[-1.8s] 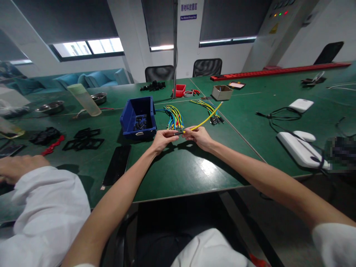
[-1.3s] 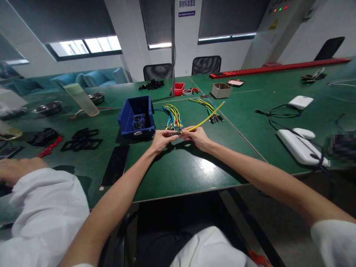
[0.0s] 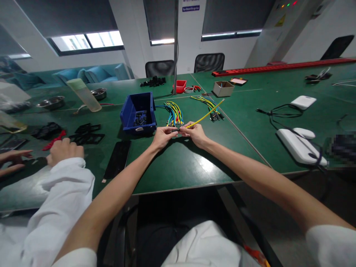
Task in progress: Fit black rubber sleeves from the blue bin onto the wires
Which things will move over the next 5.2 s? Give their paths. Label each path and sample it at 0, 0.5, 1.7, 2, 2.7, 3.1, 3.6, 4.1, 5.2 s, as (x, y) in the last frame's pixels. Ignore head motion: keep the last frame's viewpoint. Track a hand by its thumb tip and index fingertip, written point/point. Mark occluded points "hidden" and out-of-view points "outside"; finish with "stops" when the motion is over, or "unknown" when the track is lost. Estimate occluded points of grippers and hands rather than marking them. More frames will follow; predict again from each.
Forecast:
yellow wire with ring terminal: (205, 116) (205, 117) (204, 118) (205, 114) (206, 113) (207, 114) (206, 113) (201, 109) (195, 109)
black rubber sleeve: (176, 130) (176, 130) (178, 131) (179, 130) (178, 129) (179, 130) (180, 130) (182, 130) (197, 129)
left hand: (180, 134)/(179, 129) (181, 134)/(180, 130) (180, 135)/(178, 133) (181, 135)/(179, 131) (177, 133)/(178, 129) (178, 133)/(178, 130) (179, 133)/(178, 131) (181, 133)/(181, 132) (156, 119)/(148, 114)
right hand: (181, 129)/(184, 128) (180, 130)/(184, 130) (181, 130)/(185, 130) (183, 127)/(185, 128) (183, 126)/(186, 127) (183, 127)/(186, 127) (183, 126)/(188, 124) (184, 124)/(189, 121) (193, 123)/(196, 116)

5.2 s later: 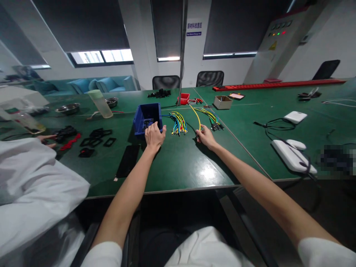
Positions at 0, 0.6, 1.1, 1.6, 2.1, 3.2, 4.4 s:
yellow wire with ring terminal: (198, 119) (212, 120) (211, 115) stops
black rubber sleeve: (199, 136) (214, 138) (220, 126) stops
black rubber sleeve: hidden hidden hidden hidden hidden (151, 126) (162, 125)
left hand: (164, 126)/(157, 121) (165, 130)/(157, 132) (166, 130)/(156, 131) (166, 130)/(157, 132) (166, 130)/(157, 132) (156, 129)/(156, 128) (163, 126)/(165, 124)
right hand: (196, 131)/(198, 125) (211, 134)/(213, 127) (222, 126)/(220, 122) (220, 126)/(220, 124) (224, 115)/(227, 116) unknown

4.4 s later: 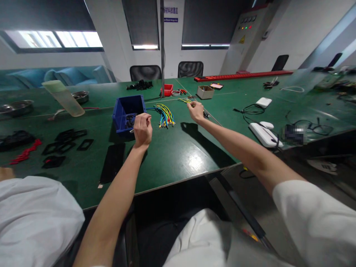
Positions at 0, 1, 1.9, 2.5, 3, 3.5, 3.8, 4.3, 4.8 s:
green-yellow wire with ring terminal: hidden (169, 112) (187, 111) (188, 106) (192, 103) (187, 104) (185, 104) stops
black rubber sleeve: (148, 119) (171, 133) hidden hidden hidden (171, 125) (170, 125) (169, 126) (165, 124)
left hand: (150, 119)/(151, 117) (169, 136)/(176, 134) (130, 152)/(110, 157) (129, 150)/(116, 156) (168, 135)/(175, 129) (173, 127)/(171, 123) (171, 127)/(171, 125) (171, 127)/(172, 124) (171, 125)/(167, 123)
right hand: (188, 104)/(189, 107) (173, 115)/(174, 116) (178, 117)/(179, 119) (178, 116)/(179, 117) (180, 114)/(181, 118) (177, 115)/(178, 120) stops

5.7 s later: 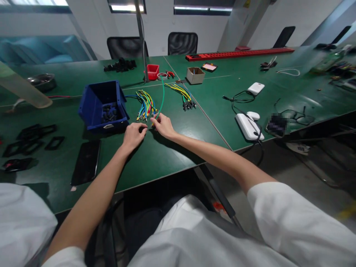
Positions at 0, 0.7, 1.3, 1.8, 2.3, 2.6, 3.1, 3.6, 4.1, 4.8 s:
green-yellow wire with ring terminal: (162, 101) (166, 100) (173, 102) (175, 99) stops
right hand: (151, 119)/(153, 120) (153, 115)/(156, 116) (154, 114)/(161, 114) (155, 114)/(161, 114) (154, 115)/(161, 114) (154, 115)/(160, 115) (153, 115)/(160, 115) stops

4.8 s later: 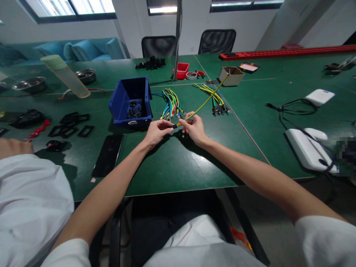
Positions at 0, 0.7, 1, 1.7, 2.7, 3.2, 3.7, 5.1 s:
green-yellow wire with ring terminal: (207, 100) (206, 100) (205, 101) (209, 108) (209, 113) (205, 111) (207, 109) (210, 109)

